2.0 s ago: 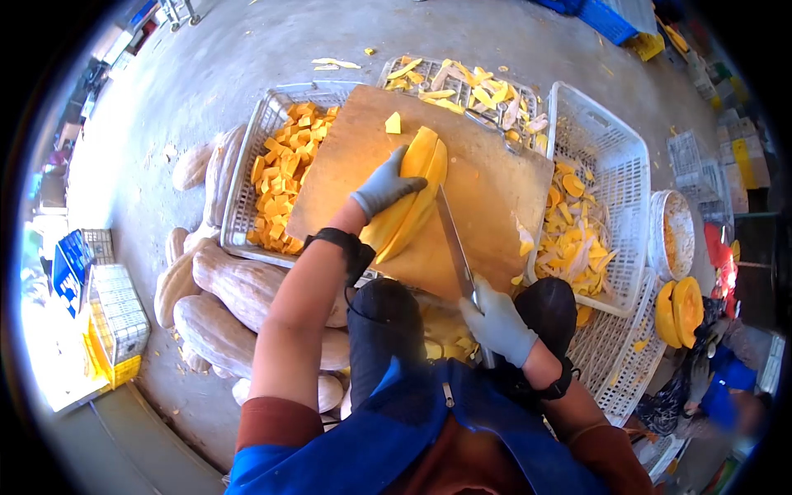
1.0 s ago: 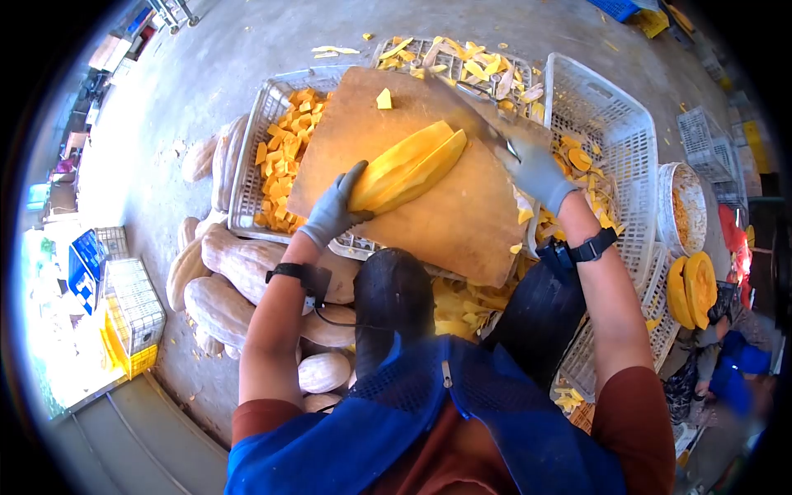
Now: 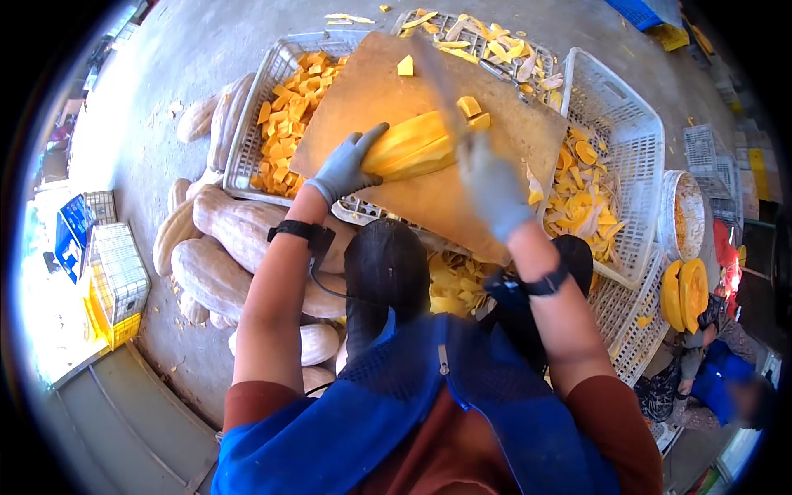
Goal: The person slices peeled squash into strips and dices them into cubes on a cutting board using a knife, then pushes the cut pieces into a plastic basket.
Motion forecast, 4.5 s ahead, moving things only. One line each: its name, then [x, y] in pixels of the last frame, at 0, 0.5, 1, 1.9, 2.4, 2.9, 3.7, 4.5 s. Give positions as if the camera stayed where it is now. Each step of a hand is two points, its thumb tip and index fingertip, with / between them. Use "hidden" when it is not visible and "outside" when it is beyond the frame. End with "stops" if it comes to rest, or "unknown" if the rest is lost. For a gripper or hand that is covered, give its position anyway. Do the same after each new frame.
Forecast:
steel cleaver: [443, 93] [408, 98] [381, 145] [334, 164] [505, 127] [418, 97] [440, 107] [534, 186]
bunch of peeled squash strips: [418, 145] [412, 146] [408, 148] [404, 149] [408, 146] [379, 120] hidden hidden
left hand: [375, 181]/[383, 125] [373, 184]/[350, 140] [372, 185]/[341, 145] [360, 194]/[337, 176] [371, 202]/[349, 161] [397, 191]/[385, 149] [315, 152]/[309, 163] [326, 169]/[323, 151]
right hand: [461, 150]/[471, 149] [433, 157]/[446, 155] [409, 183]/[422, 181] [371, 195]/[387, 190] [500, 167]/[505, 168] [414, 135]/[425, 134] [454, 163]/[462, 139] [489, 229]/[504, 203]

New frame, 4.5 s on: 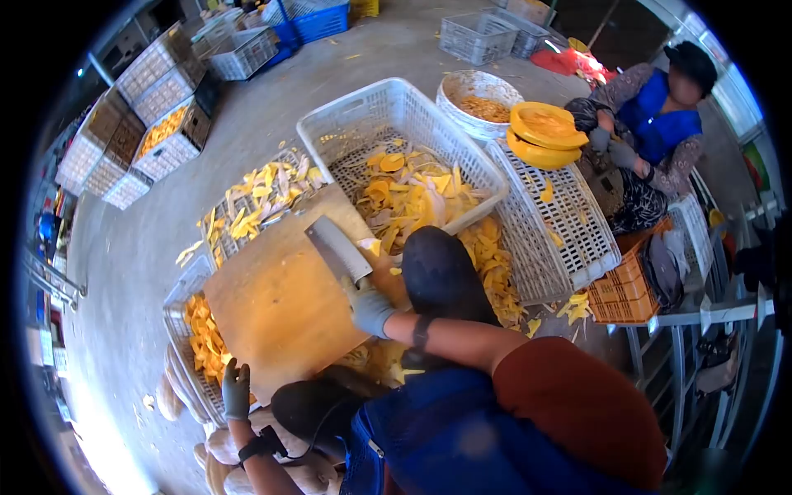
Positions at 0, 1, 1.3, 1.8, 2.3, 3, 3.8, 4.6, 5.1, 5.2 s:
peeled hollow squash half: [547, 125] [501, 123] [481, 123] [365, 316] [390, 302] [416, 314] [418, 317] [278, 332] [289, 312] [289, 316]
left hand: [245, 367]/[236, 358] [386, 337]/[381, 328] [353, 297]/[360, 277] [304, 340]/[340, 293] [332, 323]/[363, 293] [401, 320]/[383, 304] [405, 330]/[389, 307] [255, 352]/[226, 339] [283, 324]/[269, 331] [289, 327]/[274, 332]
right hand: [355, 302]/[345, 277] [483, 109]/[482, 99] [494, 132]/[492, 112] [433, 337]/[422, 333] [459, 307]/[442, 279] [452, 328]/[455, 279] [451, 324]/[451, 291] [428, 312]/[424, 306] [348, 329]/[341, 311] [346, 327]/[343, 304]

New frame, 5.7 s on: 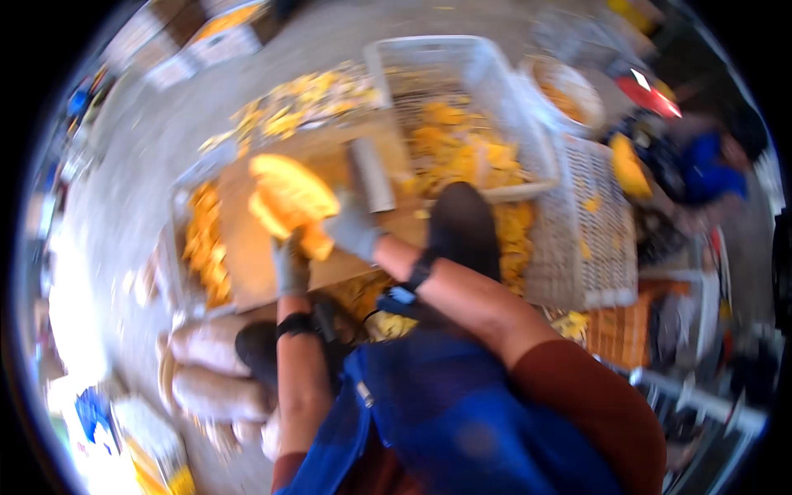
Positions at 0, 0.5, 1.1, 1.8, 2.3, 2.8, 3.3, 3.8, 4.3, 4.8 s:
steel cleaver: [369, 177] [369, 177] [372, 173] [313, 173] [302, 174] [286, 176] [310, 205] [340, 213] [290, 194] [284, 196]
peeled hollow squash half: [295, 204] [296, 223] [295, 231] [301, 227] [299, 224] [300, 225] [298, 228] [298, 230] [295, 230] [287, 233]
left hand: [299, 227]/[288, 215] [261, 231]/[255, 224] [294, 228]/[255, 235] [281, 197]/[253, 200] [283, 197]/[254, 199] [283, 195]/[255, 197] [284, 196]/[256, 198] [269, 204]/[255, 197] [268, 208]/[253, 202] [274, 215]/[255, 205]
right hand: [321, 220]/[327, 205] [291, 284]/[283, 273] [375, 244]/[370, 207] [348, 201]/[351, 194] [331, 173]/[341, 176] [309, 181]/[319, 183] [338, 230]/[350, 226] [375, 255]/[381, 244] [314, 218]/[323, 211] [307, 219]/[303, 210]

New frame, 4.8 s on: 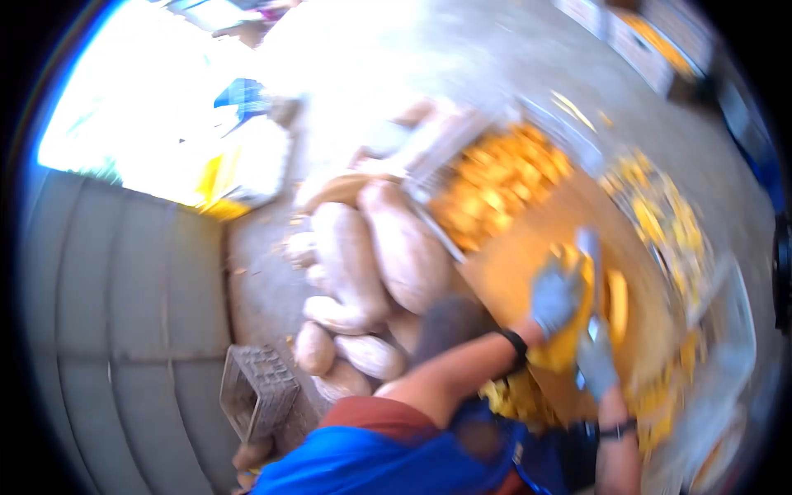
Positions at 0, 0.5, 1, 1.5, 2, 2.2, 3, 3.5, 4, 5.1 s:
steel cleaver: [590, 272] [565, 391] [598, 330] [599, 310] [589, 292] [585, 277] [577, 304] [565, 298] [564, 288] [564, 336]
peeled hollow squash half: [563, 309] [566, 310] [560, 311] [562, 323] [562, 326] [560, 321] [560, 321] [561, 325] [559, 327] [566, 325]
left hand: [575, 285]/[578, 257] [581, 283]/[580, 256] [578, 287]/[547, 249] [571, 285]/[549, 264] [571, 290]/[552, 262] [570, 288]/[548, 262] [555, 281]/[542, 258] [560, 288]/[542, 264] [558, 295]/[543, 269] [566, 301]/[561, 272]
right hand: [582, 325]/[587, 311] [557, 390]/[568, 373] [577, 381]/[588, 376] [581, 366]/[592, 364] [582, 336]/[588, 342] [570, 328]/[579, 330] [564, 365]/[576, 363] [564, 340]/[575, 344] [563, 330]/[574, 334] [539, 392]/[550, 391]

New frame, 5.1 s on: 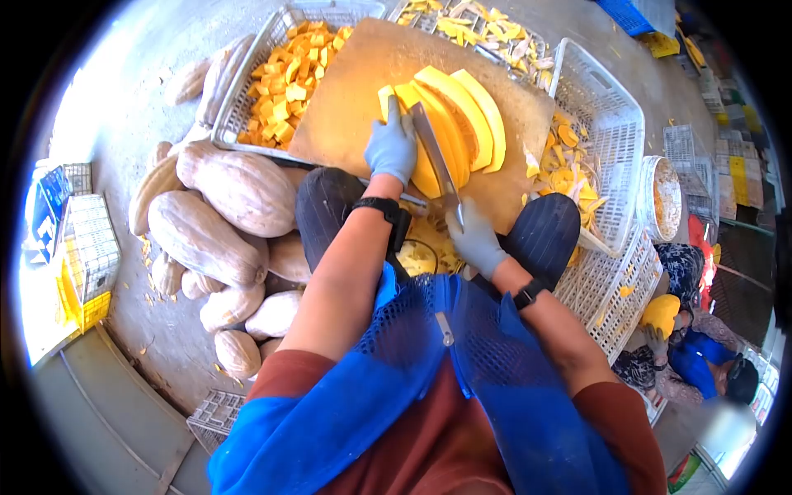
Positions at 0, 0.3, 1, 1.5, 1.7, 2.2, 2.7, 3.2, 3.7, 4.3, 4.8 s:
steel cleaver: [432, 151] [484, 159] [462, 135] [478, 108] [468, 32] [436, 42] [402, 63] [368, 103] [347, 115] [456, 100] [416, 83]
peeled hollow squash half: [427, 140] [427, 139] [392, 109] [407, 103] [412, 104] [406, 106] [394, 108] [392, 106] [389, 107] [388, 98] [362, 80]
pair of curved squash strips: [475, 116] [475, 116] [475, 116] [494, 105] stops
left hand: [411, 118]/[391, 99] [441, 146]/[389, 122] [398, 141]/[379, 83] [404, 134]/[403, 78] [400, 136]/[409, 77] [390, 140]/[374, 82] [377, 147]/[346, 97] [368, 153]/[335, 112] [360, 149]/[325, 115] [408, 147]/[377, 104] [395, 107]/[366, 75]
right hand: [448, 214]/[457, 209] [494, 216]/[502, 209] [467, 195]/[473, 190] [483, 156]/[489, 153] [488, 95]/[497, 89] [448, 103]/[458, 105] [419, 118]/[430, 119] [393, 146]/[408, 142] [370, 154]/[383, 149] [445, 152]/[456, 145] [405, 122]/[416, 113]

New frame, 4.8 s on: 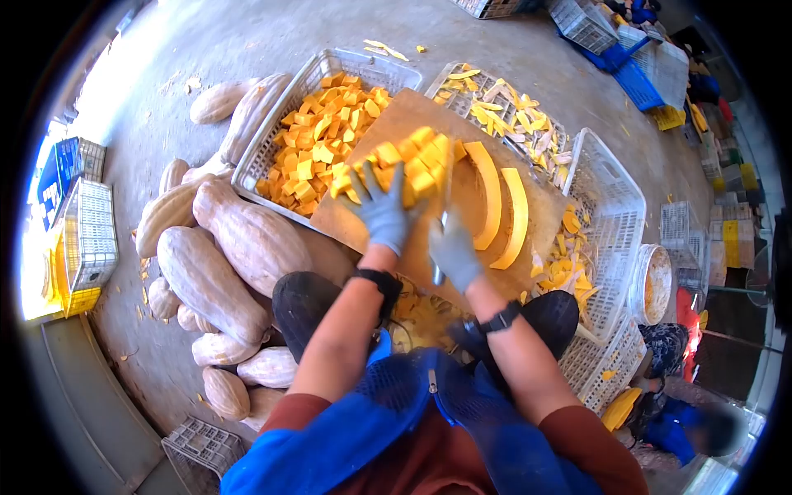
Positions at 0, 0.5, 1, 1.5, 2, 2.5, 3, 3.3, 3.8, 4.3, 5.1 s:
steel cleaver: [447, 179] [556, 221] [503, 278] [553, 219] [495, 201] [457, 212] [442, 215] [445, 196] [405, 222] [393, 224] [458, 148]
pair of curved squash strips: [502, 207] [503, 201] [485, 220] [465, 233] [458, 235] [445, 231] [436, 231] [425, 232] [424, 234] [439, 229] [414, 145]
left hand: [423, 199]/[401, 163] [502, 213]/[480, 171] [462, 234]/[475, 203] [433, 260]/[436, 211] [434, 254]/[435, 213] [433, 253]/[426, 215] [435, 247]/[420, 208] [412, 253]/[391, 212] [403, 252]/[376, 220] [396, 250]/[374, 224] [427, 197]/[426, 164]
right hand: [431, 219]/[442, 209] [542, 261]/[544, 263] [491, 329]/[497, 320] [558, 287]/[566, 270] [494, 263]/[498, 263] [471, 259]/[479, 256] [461, 261]/[468, 260] [458, 267]/[467, 265] [424, 269]/[434, 267] [417, 268]/[426, 267] [442, 181]/[446, 184]

